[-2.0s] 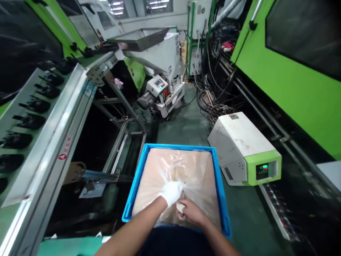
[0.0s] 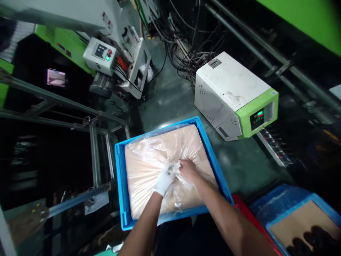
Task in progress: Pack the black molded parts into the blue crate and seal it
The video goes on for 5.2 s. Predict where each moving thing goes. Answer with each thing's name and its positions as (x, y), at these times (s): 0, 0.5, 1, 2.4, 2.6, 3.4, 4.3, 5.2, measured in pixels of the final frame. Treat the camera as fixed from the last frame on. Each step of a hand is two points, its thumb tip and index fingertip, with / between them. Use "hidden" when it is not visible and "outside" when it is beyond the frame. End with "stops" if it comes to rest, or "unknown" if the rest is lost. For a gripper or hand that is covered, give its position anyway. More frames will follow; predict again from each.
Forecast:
clear plastic liner bag: (168, 169) (173, 169) (168, 176) (164, 172) stops
white printed paper label: (122, 255) (122, 255) (122, 255) (122, 255) (122, 255) (122, 255) (119, 250) outside
left hand: (175, 166)/(174, 164) (177, 172)/(178, 172) (173, 177)/(174, 175) (171, 175)/(170, 173) (173, 179)/(172, 176) outside outside outside
right hand: (174, 166)/(177, 165) (175, 176)/(172, 173) (185, 178)/(179, 177) (172, 175)/(174, 170) (174, 173)/(174, 169) (145, 235)/(143, 226) (112, 250)/(116, 245) outside

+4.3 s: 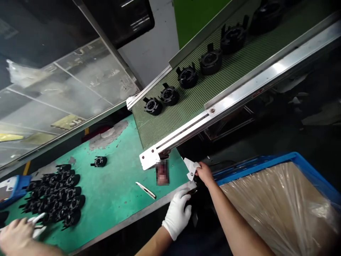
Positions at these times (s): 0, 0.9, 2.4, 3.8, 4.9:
white printed paper label: (191, 169) (194, 195) (173, 193) (168, 220) hidden
left hand: (187, 204)/(191, 195) (186, 196)/(193, 203) (164, 183)/(170, 183) (156, 207)/(163, 208) unknown
right hand: (193, 164)/(193, 164) (210, 194)/(210, 194) (179, 217)/(180, 210) (174, 208)/(169, 198) unknown

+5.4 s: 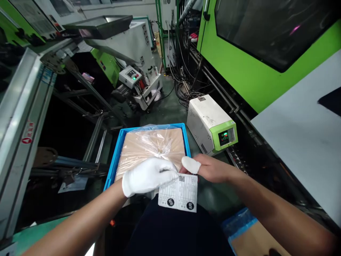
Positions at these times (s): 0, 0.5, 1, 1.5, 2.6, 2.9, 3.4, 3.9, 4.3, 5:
white printed paper label: (178, 192) (161, 172) (150, 180) (152, 178) outside (137, 236) (102, 213) (89, 223) (87, 233) (138, 172)
white printed paper label: hidden hidden hidden hidden (98, 206) outside (59, 244) (55, 235) (66, 229) (78, 211)
left hand: (176, 174)/(173, 181) (158, 163)/(155, 174) (156, 163)/(156, 170) (153, 165)/(150, 177) (117, 186)/(127, 179) (103, 238)/(117, 227) (78, 228)/(77, 222) (71, 237)/(71, 238) (85, 221)/(85, 220) (135, 173)/(138, 178)
right hand: (184, 169)/(185, 182) (168, 169)/(167, 171) (168, 169)/(164, 167) (171, 178)/(160, 178) (167, 246)/outside (136, 231)/(130, 233) (104, 212)/(105, 212) (88, 225)/(93, 221) (84, 232)/(88, 228) (142, 172)/(142, 166)

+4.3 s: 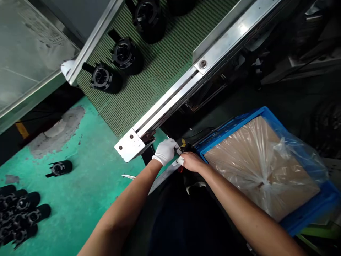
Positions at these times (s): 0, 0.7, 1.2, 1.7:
white printed paper label: (178, 162) (290, 206) (327, 237) hidden
white printed paper label: (174, 146) (242, 192) hidden hidden
left hand: (178, 148)/(177, 146) (297, 211)/(280, 208) outside/(339, 253) (315, 236)/(300, 221)
right hand: (178, 160)/(179, 158) (297, 213)/(294, 201) (329, 240)/(323, 236) (292, 192)/(288, 191)

